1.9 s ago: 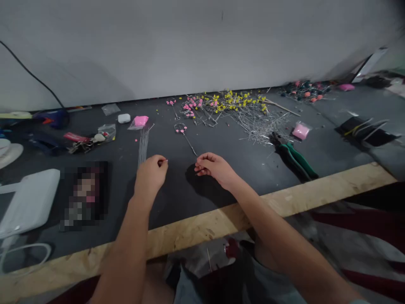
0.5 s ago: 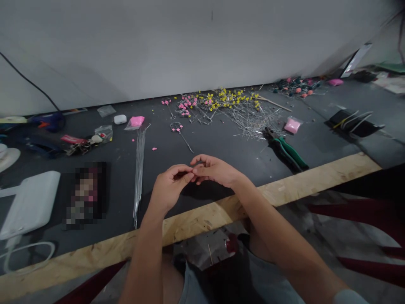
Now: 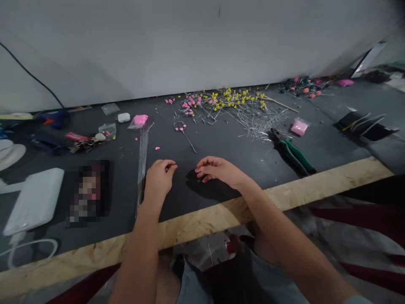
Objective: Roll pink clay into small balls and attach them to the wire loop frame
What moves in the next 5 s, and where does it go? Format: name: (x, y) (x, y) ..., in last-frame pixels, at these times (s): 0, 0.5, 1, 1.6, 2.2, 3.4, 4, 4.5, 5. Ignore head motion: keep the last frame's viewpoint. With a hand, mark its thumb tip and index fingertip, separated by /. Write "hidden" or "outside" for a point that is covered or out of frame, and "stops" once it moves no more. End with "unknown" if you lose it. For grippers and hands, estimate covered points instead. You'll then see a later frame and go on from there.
small pink clay piece: (188, 170) (181, 168) (175, 166) hidden hidden hidden (174, 165) stops
left hand: (175, 166)/(176, 165) (178, 164)/(178, 166) (178, 165)/(176, 166) (175, 165)/(176, 164) (175, 171)/(172, 161) (184, 175)/(175, 162) (182, 175)/(171, 162) (185, 174)/(173, 162) (187, 178)/(178, 163)

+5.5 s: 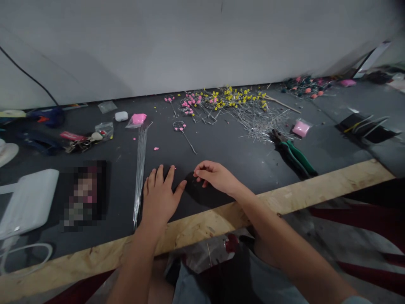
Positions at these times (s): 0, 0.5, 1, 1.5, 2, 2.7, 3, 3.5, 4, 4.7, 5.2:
left hand: (182, 181)/(172, 167) (181, 183)/(170, 169) (181, 187)/(171, 172) (181, 189)/(171, 175) (170, 181)/(166, 169) (183, 183)/(174, 168) unknown

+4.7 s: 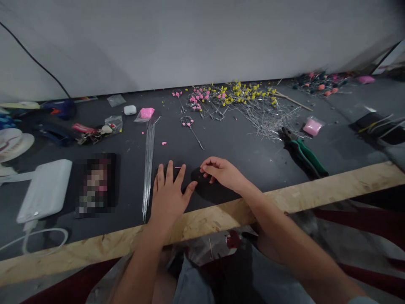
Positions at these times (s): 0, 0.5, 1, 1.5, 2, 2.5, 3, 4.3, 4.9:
small pink clay piece: (178, 167) (181, 169) (184, 171) (198, 169) (199, 168) (192, 172) stops
left hand: (194, 184)/(184, 166) (194, 183)/(181, 163) (183, 173)/(186, 164) (195, 173)/(196, 157) (194, 172)/(193, 156) (190, 175)/(193, 166) (193, 182)/(191, 170) (191, 183)/(189, 168) (191, 182)/(192, 173)
right hand: (203, 168)/(202, 169) (204, 169)/(203, 170) (204, 168)/(203, 169) (200, 174)/(200, 166) (204, 166)/(202, 168) (209, 161)/(208, 162) (204, 173)/(195, 171) stops

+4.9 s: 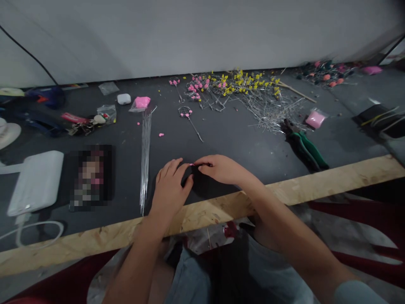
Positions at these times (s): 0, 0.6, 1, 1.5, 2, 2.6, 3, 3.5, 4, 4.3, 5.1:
right hand: (201, 167)/(192, 165) (201, 167)/(192, 166) (201, 167)/(192, 166) (201, 166)/(192, 166) (201, 167)/(193, 165) (201, 167)/(190, 163) (200, 167)/(190, 165) (202, 165)/(196, 169) (203, 165)/(194, 167) (205, 162)/(198, 167) (206, 160)/(199, 162)

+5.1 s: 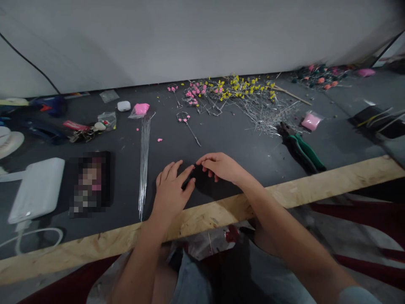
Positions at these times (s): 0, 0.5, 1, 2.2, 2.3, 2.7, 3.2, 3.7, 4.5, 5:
left hand: (191, 179)/(193, 168) (192, 180)/(193, 169) (193, 178)/(195, 165) (188, 176)/(194, 167) (187, 176)/(193, 167) (186, 175)/(192, 167) (184, 175)/(191, 166) (182, 174)/(187, 168) (181, 172)/(185, 165) (182, 171)/(185, 169)
right hand: (204, 164)/(196, 166) (204, 164)/(196, 166) (210, 160)/(203, 162) (215, 158)/(211, 158) stops

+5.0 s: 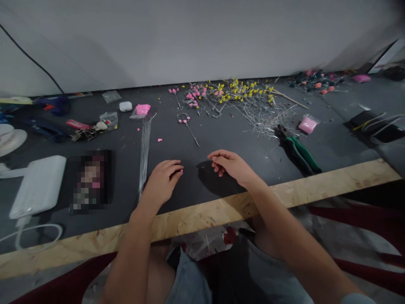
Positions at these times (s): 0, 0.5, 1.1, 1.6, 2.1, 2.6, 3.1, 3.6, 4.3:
small pink clay piece: (182, 171) (198, 175) (202, 177) (185, 169) (181, 169) (185, 167) (190, 171) (193, 175) (183, 168)
wire loop frame with pink balls: (187, 124) (187, 124) (187, 124) (187, 124) (184, 131) (195, 171) (194, 175) (195, 176) (193, 173)
left hand: (181, 171)/(184, 169) (197, 179)/(199, 173) (203, 182)/(205, 170) (187, 173)/(187, 168) (183, 171)/(182, 167) (186, 170)/(186, 166) (192, 175)/(192, 169) (195, 179)/(197, 172) (184, 170)/(184, 168)
right hand: (213, 159)/(208, 159) (203, 176)/(200, 181) (204, 176)/(203, 180) (206, 150)/(206, 149) (200, 147)/(201, 148) (220, 190)/(222, 190) (202, 168)/(197, 170) (194, 174)/(195, 180) (204, 179)/(201, 179)

